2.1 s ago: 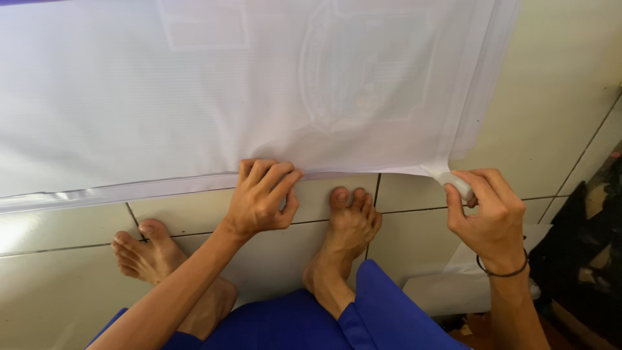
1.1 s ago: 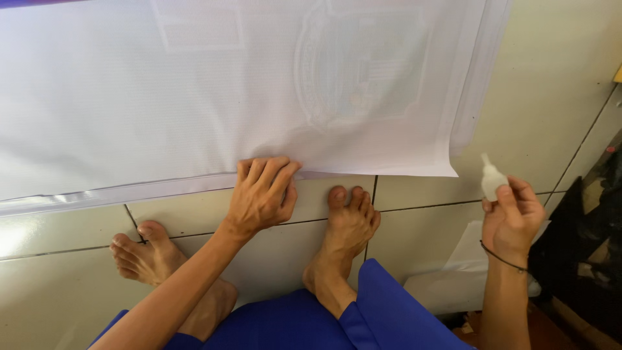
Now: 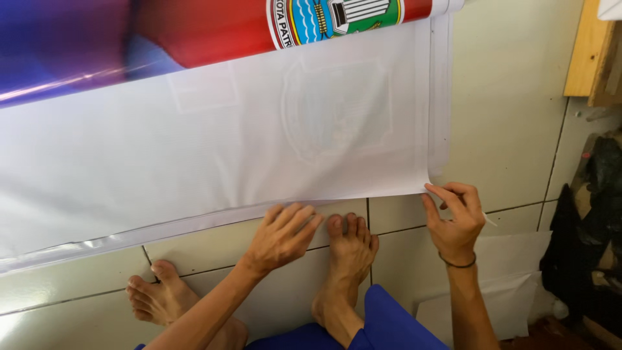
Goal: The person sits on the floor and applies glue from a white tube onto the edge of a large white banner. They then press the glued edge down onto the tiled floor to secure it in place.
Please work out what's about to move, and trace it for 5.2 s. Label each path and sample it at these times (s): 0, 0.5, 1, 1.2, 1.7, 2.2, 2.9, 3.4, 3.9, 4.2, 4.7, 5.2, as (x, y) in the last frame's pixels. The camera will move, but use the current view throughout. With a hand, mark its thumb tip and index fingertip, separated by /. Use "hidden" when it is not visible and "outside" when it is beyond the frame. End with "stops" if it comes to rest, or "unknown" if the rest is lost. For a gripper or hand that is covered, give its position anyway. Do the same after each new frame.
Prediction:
left hand: (314, 227)/(323, 223) (302, 246)/(322, 211) (302, 246)/(322, 209) (303, 245)/(321, 209) (348, 241)/(362, 201) (407, 226)/(420, 188) (395, 220)/(414, 196) (289, 246)/(316, 214) (341, 242)/(361, 206) (343, 235)/(365, 206) (335, 253)/(345, 243) (333, 268)/(345, 262)
right hand: (426, 196)/(430, 189) (423, 176)/(431, 180) (421, 175)/(433, 180) (420, 174)/(433, 179) (418, 173)/(438, 180) (419, 173)/(440, 179) (408, 215)/(417, 183) (403, 215)/(414, 184) (358, 242)/(364, 198) (381, 212)/(404, 177) (385, 206)/(414, 173) (335, 229)/(348, 189)

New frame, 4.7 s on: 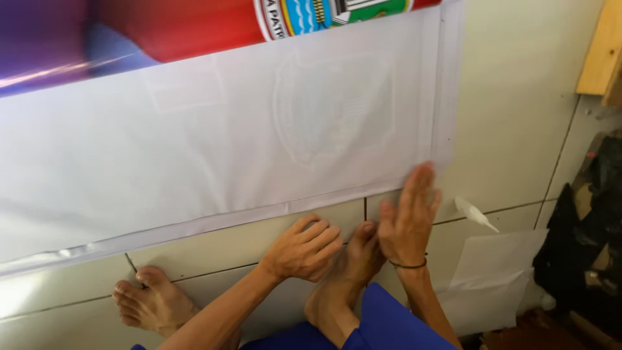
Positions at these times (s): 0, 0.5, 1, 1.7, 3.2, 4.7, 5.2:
left hand: (331, 256)/(342, 245) (330, 273)/(342, 266) (332, 273)/(345, 263) (331, 269)/(346, 262) (335, 269)/(333, 265) (335, 267)/(343, 259) (330, 268)/(345, 257)
right hand: (384, 206)/(416, 173) (332, 229)/(347, 189) (337, 231)/(354, 193) (364, 216)/(386, 182) (441, 212)/(400, 199) (407, 200)/(426, 192) (367, 218)/(377, 183)

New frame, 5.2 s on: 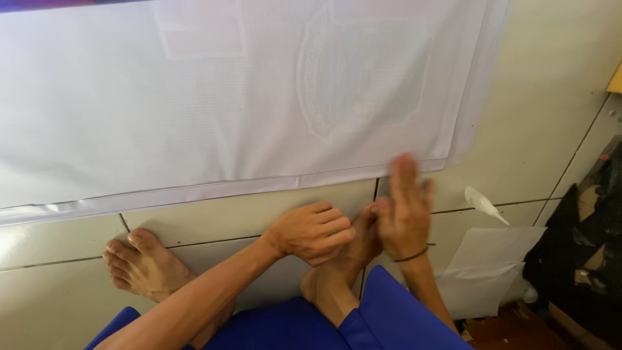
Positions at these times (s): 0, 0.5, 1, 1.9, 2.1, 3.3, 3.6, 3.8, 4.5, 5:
large white-backed printed banner: (233, 94) (233, 94) (233, 94) (233, 94) (233, 94) (233, 94) (267, 91) (233, 99) (231, 89) (232, 90)
left hand: (339, 249)/(353, 239) (395, 206)/(423, 164) (395, 202)/(429, 163) (382, 218)/(398, 174) (365, 223)/(377, 177) (108, 235)/(92, 181) (84, 239)/(41, 187) (151, 254)/(132, 201) (378, 207)/(411, 166) (404, 203)/(429, 168)
right hand: (381, 201)/(396, 167) (447, 212)/(444, 185) (435, 204)/(435, 180) (431, 206)/(433, 182) (429, 205)/(432, 181) unknown

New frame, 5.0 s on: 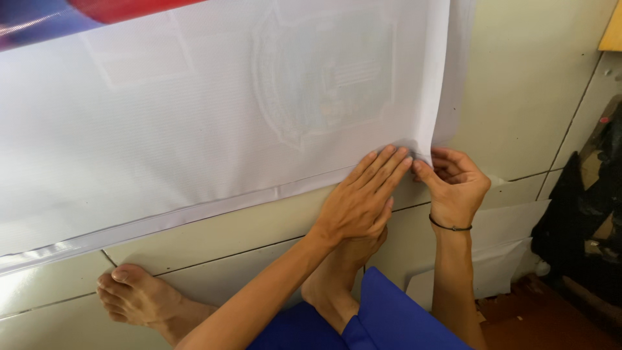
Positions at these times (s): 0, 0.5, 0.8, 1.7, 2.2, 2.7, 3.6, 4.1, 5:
left hand: (392, 202)/(411, 163) (390, 198)/(411, 160) (390, 198)/(411, 159) (382, 202)/(404, 167) (357, 214)/(380, 182) (358, 214)/(379, 183) (355, 215)/(379, 183) (356, 217)/(378, 182) (313, 227)/(340, 195)
right hand: (414, 163)/(433, 157) (432, 159)/(432, 162) (426, 152)/(432, 155) (417, 158)/(423, 161) (413, 155)/(467, 148) (398, 182)/(421, 152) (402, 187)/(415, 158) (388, 177)/(415, 151) (385, 196)/(404, 159)

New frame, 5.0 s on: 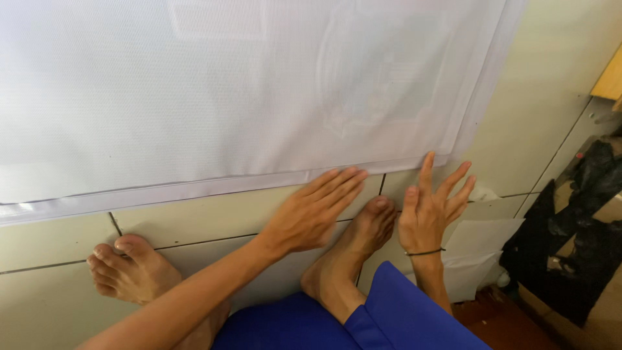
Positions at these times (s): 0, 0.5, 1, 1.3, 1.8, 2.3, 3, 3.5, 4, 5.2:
large white-backed printed banner: (251, 83) (251, 83) (251, 83) (251, 83) (251, 83) (251, 83) (251, 83) (261, 87) (260, 87) (277, 82)
left hand: (333, 216)/(368, 187) (305, 219)/(339, 185) (311, 196)/(336, 166) (312, 195)/(336, 163) (310, 197)/(334, 165) (313, 196)/(331, 178) (314, 199)/(325, 167) (337, 200)/(342, 172) (382, 194)/(396, 169) (420, 169)/(430, 164)
right hand: (403, 195)/(425, 162) (381, 197)/(385, 162) (381, 204)/(391, 163) (312, 228)/(342, 172) (315, 215)/(334, 168) (330, 222)/(355, 179) (414, 176)/(429, 158) (426, 167)/(440, 156) (437, 167)/(454, 154) (447, 173)/(457, 151)

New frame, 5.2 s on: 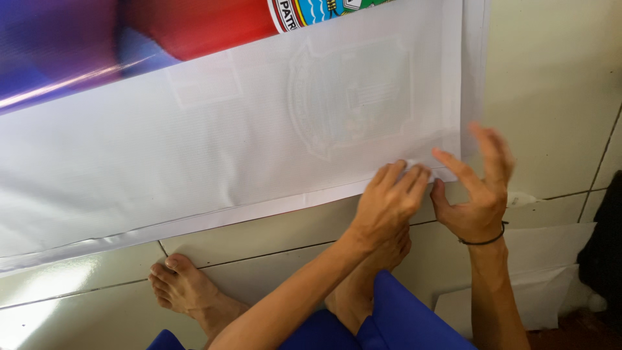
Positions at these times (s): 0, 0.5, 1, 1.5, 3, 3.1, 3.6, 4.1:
left hand: (414, 179)/(423, 173) (392, 186)/(402, 175) (337, 204)/(354, 194) (421, 178)/(432, 167) (414, 246)/(423, 193) (410, 232)/(414, 181) (403, 229)/(411, 178) (380, 236)/(379, 186)
right hand: (443, 180)/(443, 157) (454, 163)/(444, 168) (454, 163)/(443, 165) (447, 164)/(445, 165) (445, 180)/(467, 164) (440, 178)/(465, 165) stops

